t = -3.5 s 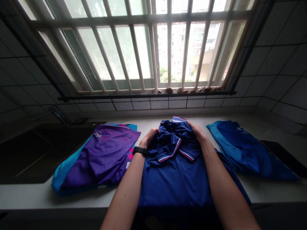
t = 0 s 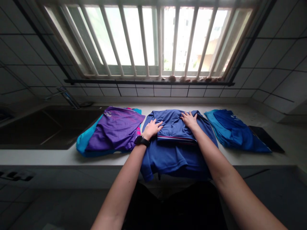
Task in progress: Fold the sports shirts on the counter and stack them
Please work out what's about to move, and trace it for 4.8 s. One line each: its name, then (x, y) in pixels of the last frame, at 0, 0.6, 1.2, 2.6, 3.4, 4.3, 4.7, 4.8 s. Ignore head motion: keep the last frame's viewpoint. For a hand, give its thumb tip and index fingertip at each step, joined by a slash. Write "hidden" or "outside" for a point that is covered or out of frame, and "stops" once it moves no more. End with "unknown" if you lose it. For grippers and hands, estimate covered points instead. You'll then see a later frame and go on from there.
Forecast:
left hand: (162, 126)/(162, 123) (157, 131)/(164, 130) (155, 156)/(162, 158) (150, 156)/(152, 153) (153, 141)/(152, 138) (146, 153)/(142, 159) (143, 153)/(139, 152) (141, 154)/(138, 151)
right hand: (181, 118)/(180, 114) (196, 140)/(187, 139) (211, 160)/(207, 159) (209, 153)/(206, 148) (200, 139)/(199, 141) (192, 140)/(189, 135) (205, 153)/(203, 145) (212, 160)/(208, 154)

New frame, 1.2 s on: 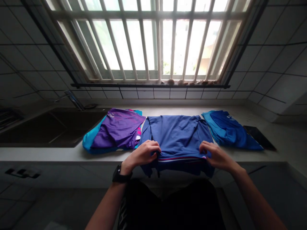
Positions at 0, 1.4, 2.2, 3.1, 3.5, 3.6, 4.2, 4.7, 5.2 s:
left hand: (154, 153)/(160, 154) (150, 153)/(152, 150) (153, 139)/(151, 136) (146, 150)/(142, 155) (143, 150)/(140, 149) (142, 151)/(139, 148) (153, 140)/(155, 136) (164, 127)/(168, 125) (151, 142)/(157, 139)
right hand: (206, 156)/(202, 155) (204, 150)/(202, 146) (196, 137)/(196, 140) (189, 138)/(186, 134) (201, 150)/(199, 143) (207, 157)/(204, 151) (182, 126)/(184, 121) (194, 140)/(197, 142) (197, 143)/(191, 140)

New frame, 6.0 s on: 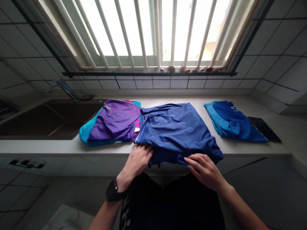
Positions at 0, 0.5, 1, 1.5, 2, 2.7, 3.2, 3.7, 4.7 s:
navy polo shirt with striped trim: (175, 132) (173, 132) (173, 135) (172, 130) (171, 130) (170, 130) (173, 133) (182, 140) (177, 143)
left hand: (150, 152)/(154, 150) (150, 156)/(151, 148) (144, 151)/(154, 151) (148, 117)/(150, 109) (155, 126)/(153, 121) (155, 127)/(154, 122) (162, 144)/(152, 135) (161, 128)/(164, 122) (169, 162)/(165, 157)
right hand: (190, 165)/(183, 162) (209, 165)/(195, 153) (214, 158)/(202, 155) (189, 120)/(188, 109) (187, 132)/(185, 125) (179, 132)/(182, 124) (184, 132)/(191, 128) (178, 148)/(185, 151) (164, 116)/(166, 108)

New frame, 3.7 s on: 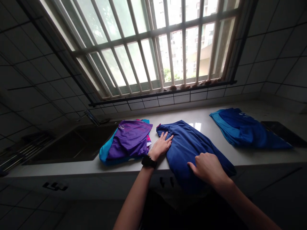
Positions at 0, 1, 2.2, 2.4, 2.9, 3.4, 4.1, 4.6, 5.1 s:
navy polo shirt with striped trim: (192, 153) (187, 157) (128, 150) (128, 147) stops
blue T-shirt with white lettering: (244, 128) (244, 128) (244, 128) (244, 128) (243, 127) (244, 122) (180, 121) (182, 128) (184, 134)
left hand: (170, 142)/(172, 136) (182, 178)/(177, 173) (128, 149)/(128, 142) (131, 149)/(129, 141) (131, 144)/(129, 140) (168, 131)/(171, 127) (172, 134)/(165, 125) (173, 139)/(169, 132) (174, 136)/(178, 135)
right hand: (189, 161)/(197, 165) (171, 131)/(173, 122) (130, 142)/(128, 137) (142, 146)/(137, 142) (223, 123)/(224, 117) (253, 103)/(247, 102) (195, 89)/(193, 97) (194, 111)/(181, 115) (198, 113)/(196, 112)

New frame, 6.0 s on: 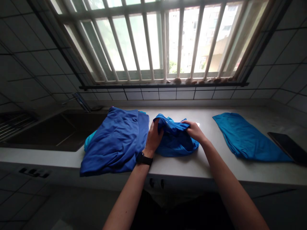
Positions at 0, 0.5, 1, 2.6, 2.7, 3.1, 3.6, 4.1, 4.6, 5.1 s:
blue T-shirt with white lettering: (176, 137) (180, 135) (177, 135) (179, 163) (179, 162) (179, 154) (179, 159) (179, 157) stops
left hand: (161, 128)/(159, 119) (161, 128)/(161, 127) (158, 118)/(159, 117) (167, 137)/(162, 135) (170, 132)/(164, 129) (166, 123)/(161, 119) (163, 128)/(166, 125) (164, 134)/(163, 131) (156, 125)/(156, 119) (157, 127)/(161, 127)
right hand: (182, 128)/(179, 127) (197, 113)/(193, 119) (197, 115)/(195, 117) (195, 139)/(189, 137) unknown

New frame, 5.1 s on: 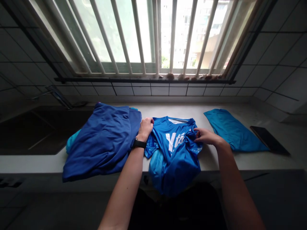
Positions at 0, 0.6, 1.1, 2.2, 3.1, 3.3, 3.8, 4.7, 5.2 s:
blue T-shirt with white lettering: (174, 151) (176, 149) (179, 146) (177, 144) (175, 144) (175, 143) (175, 143) (177, 143) (179, 142)
left hand: (150, 124)/(154, 124) (148, 125)/(152, 117) (150, 127)/(148, 121) (148, 125)/(150, 122) (148, 126)/(149, 125) (149, 123)/(146, 114) (155, 125)/(153, 122) (162, 131)/(160, 126) (162, 125)/(159, 125)
right hand: (196, 141)/(192, 134) (175, 125)/(177, 121) (180, 118)/(180, 113) (174, 121)/(173, 117) (175, 122)/(174, 121) (175, 123)/(174, 120) (177, 125)/(175, 121) (183, 119)/(179, 115) (165, 133)/(162, 127)

